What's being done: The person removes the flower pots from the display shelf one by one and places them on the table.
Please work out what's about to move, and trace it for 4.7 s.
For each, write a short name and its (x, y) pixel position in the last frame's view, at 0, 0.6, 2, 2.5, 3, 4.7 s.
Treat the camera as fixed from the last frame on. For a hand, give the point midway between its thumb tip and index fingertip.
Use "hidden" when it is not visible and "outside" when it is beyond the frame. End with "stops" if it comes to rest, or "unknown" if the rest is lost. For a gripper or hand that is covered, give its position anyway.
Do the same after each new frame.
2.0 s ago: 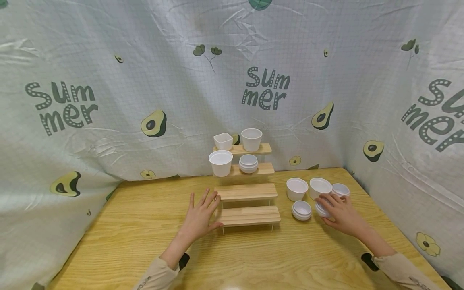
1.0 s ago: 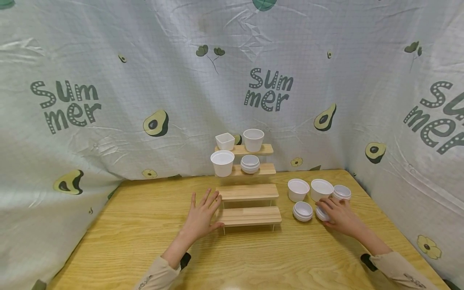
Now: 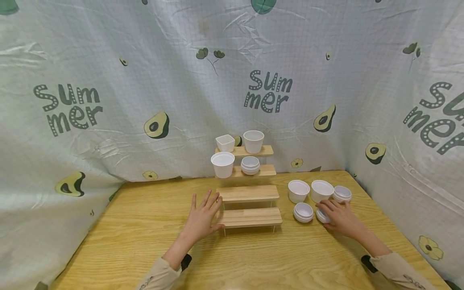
right hand: (317, 216) (314, 213) (276, 194) (262, 187) (251, 178) (238, 168)

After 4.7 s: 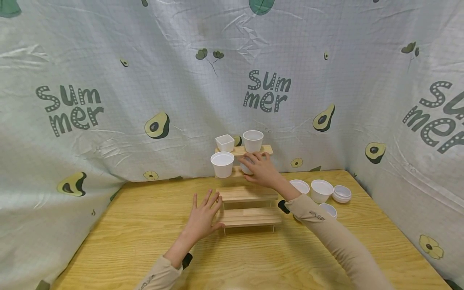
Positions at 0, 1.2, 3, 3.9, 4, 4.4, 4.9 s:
small round white ribbed pot: (249, 165) (248, 166) (266, 190) (288, 199) (290, 200) (302, 203) (320, 203)
right hand: (238, 167) (238, 167) (256, 192) (275, 201) (278, 202) (290, 204) (308, 203)

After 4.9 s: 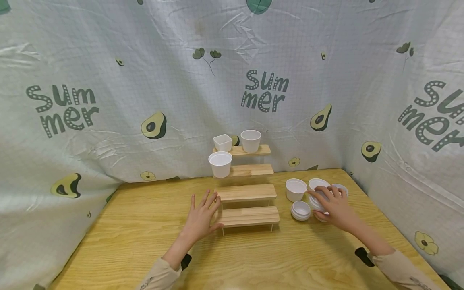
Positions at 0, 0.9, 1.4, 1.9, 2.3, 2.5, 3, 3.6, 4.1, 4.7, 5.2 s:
small round white ribbed pot: (319, 201) (343, 203) (343, 206) (343, 207) (344, 209) stops
right hand: (307, 202) (331, 202) (333, 206) (332, 208) (333, 209) (333, 209) (334, 209) (335, 208) (316, 198) (290, 190) (268, 181)

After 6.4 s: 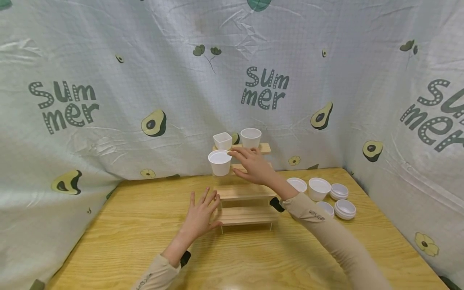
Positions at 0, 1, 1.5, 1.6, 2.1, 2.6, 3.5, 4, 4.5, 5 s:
large white tapered pot with rim: (220, 163) (220, 163) (220, 163) (220, 163) (219, 163) (220, 163) (226, 166) (232, 171) (238, 179) (247, 188)
right hand: (227, 161) (207, 159) (206, 160) (205, 160) (205, 162) (207, 164) (213, 170) (218, 175) (225, 184) (234, 194)

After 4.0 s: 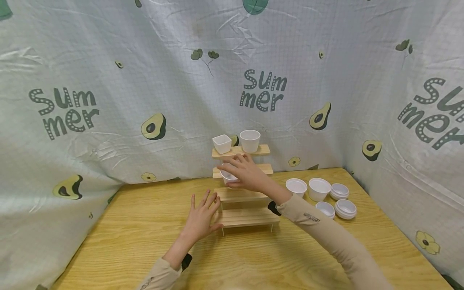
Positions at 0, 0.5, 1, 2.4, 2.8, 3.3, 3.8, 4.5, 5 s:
large white tapered pot with rim: (231, 172) (238, 181) (247, 189) (279, 209) (289, 218) (298, 227) (303, 231) stops
right hand: (218, 177) (225, 185) (234, 195) (263, 213) (275, 220) (283, 229) (290, 234) stops

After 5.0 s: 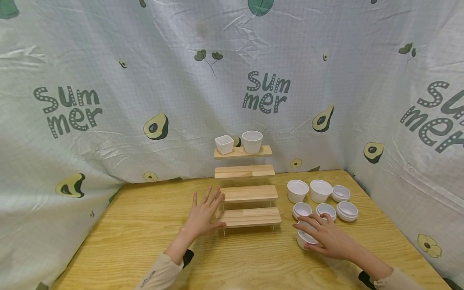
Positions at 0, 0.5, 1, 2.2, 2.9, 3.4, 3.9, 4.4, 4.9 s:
right hand: (295, 236) (294, 236) (292, 231) (273, 192) (264, 169) (258, 149) (250, 137) (243, 136) (240, 137)

